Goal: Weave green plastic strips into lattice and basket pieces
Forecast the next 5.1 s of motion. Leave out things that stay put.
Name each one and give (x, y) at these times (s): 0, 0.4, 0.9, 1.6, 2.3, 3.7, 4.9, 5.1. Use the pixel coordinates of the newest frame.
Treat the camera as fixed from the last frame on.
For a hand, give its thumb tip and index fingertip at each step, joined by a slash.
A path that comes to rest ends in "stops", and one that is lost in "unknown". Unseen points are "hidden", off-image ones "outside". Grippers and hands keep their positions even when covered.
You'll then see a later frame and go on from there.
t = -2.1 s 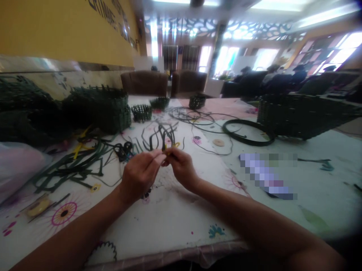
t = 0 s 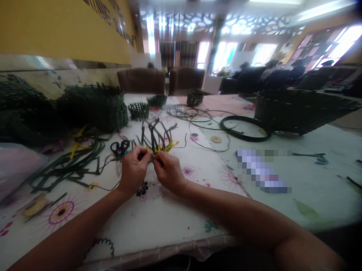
left hand: (151, 152)/(149, 156) (152, 154)/(153, 156) (159, 159)/(158, 161) (153, 153)/(148, 156) (153, 153)/(148, 157) (158, 157)/(151, 160) (154, 160)/(156, 160) (157, 162)/(159, 160)
right hand: (155, 159)/(158, 166) (152, 160)/(154, 164) (151, 164)/(154, 164) (151, 165)/(154, 167) (151, 165)/(153, 166) (154, 161)/(156, 162) (162, 156)/(160, 159) (164, 158)/(161, 162)

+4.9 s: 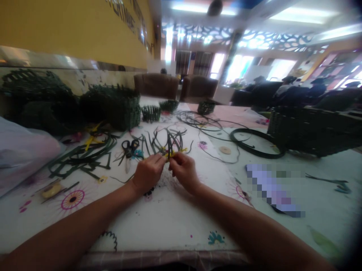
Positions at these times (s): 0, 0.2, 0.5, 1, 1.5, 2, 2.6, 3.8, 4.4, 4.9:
green strip lattice with yellow ties: (166, 150) (165, 151) (165, 153) (166, 154) (167, 156) (165, 160) (164, 156) (163, 155) stops
left hand: (163, 162)/(165, 162) (166, 164)/(167, 163) (167, 169)/(169, 168) (165, 168)/(167, 171) (168, 170)/(168, 173) (158, 155)/(159, 155) (162, 172)/(165, 176) (168, 166)/(168, 169) stops
right hand: (171, 160)/(169, 162) (173, 161)/(170, 165) (175, 166)/(172, 167) (174, 165)/(173, 169) (176, 167)/(176, 173) (177, 172)/(176, 177) (175, 171)/(175, 177) (175, 171)/(170, 171) (173, 173)/(174, 179) (174, 174)/(169, 172)

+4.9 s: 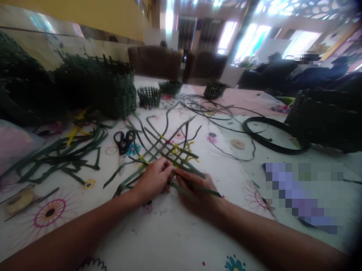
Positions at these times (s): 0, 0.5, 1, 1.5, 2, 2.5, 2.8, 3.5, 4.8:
left hand: (173, 169)/(172, 171) (169, 173)/(174, 172) (174, 171)/(173, 172) (173, 171)/(174, 171) (171, 169)/(173, 173) (167, 173)/(171, 173) (164, 172)/(171, 173) (169, 168)/(171, 173) (171, 171)/(168, 176)
right hand: (179, 178)/(173, 175) (180, 178)/(174, 178) (182, 175)/(177, 177) (181, 174)/(180, 176) (183, 176)/(179, 177) (181, 183)/(177, 181) stops

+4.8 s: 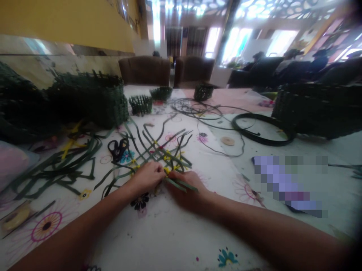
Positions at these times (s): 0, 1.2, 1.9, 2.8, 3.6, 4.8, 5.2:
green strip lattice with yellow ties: (156, 157) (155, 156) (159, 155) (168, 150) (167, 162) (154, 163) (157, 166)
black scissors: (118, 149) (118, 149) (118, 149) (118, 149) (131, 138) (122, 139) (122, 140)
left hand: (164, 174)/(161, 179) (162, 175)/(162, 179) (149, 170)/(155, 172) unknown
right hand: (173, 183)/(171, 185) (174, 184)/(171, 184) (167, 187)/(173, 190) (196, 140)/(185, 140) (189, 152)/(187, 145) (168, 202)/(151, 187) (168, 192)/(163, 193)

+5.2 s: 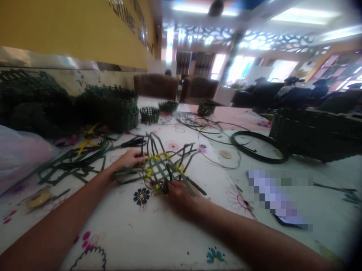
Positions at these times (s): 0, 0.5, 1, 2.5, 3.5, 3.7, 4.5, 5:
green strip lattice with yellow ties: (160, 168) (158, 167) (158, 169) (150, 169) stops
left hand: (149, 160)/(150, 156) (143, 153)/(143, 150) (111, 131)/(112, 128) (140, 195)/(143, 194) (138, 194)/(141, 193) (137, 194)/(141, 193) (141, 188)/(145, 184) (140, 187)/(145, 182)
right hand: (168, 192)/(163, 193) (162, 199)/(151, 187) (169, 196)/(177, 200) (163, 189)/(159, 189) (165, 195)/(147, 191) stops

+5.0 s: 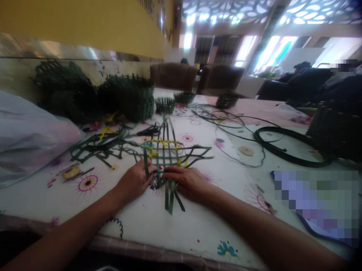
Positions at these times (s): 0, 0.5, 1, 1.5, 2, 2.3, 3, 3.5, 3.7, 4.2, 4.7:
green strip lattice with yellow ties: (164, 157) (165, 156) (175, 151) (174, 151) (176, 149) (176, 148) (178, 149) (177, 149) (177, 148) (193, 137) (193, 137)
pink tie strip: (93, 126) (93, 126) (93, 126) (93, 126) (98, 122) (100, 120) (108, 114) (108, 108) (119, 119) (196, 160) (193, 158)
left hand: (154, 173)/(159, 169) (156, 174)/(164, 169) (156, 170)/(165, 164) (87, 128)/(91, 129) (117, 127)/(115, 126) unknown
right hand: (175, 183)/(162, 177) (178, 178)/(171, 175) (185, 169)/(180, 167) (186, 167)/(180, 166) (187, 167)/(180, 165) (188, 168)/(180, 165) (186, 167)/(181, 167) (193, 169)/(179, 161) (194, 161)/(188, 157) (192, 166)/(188, 154) (205, 158)/(203, 172)

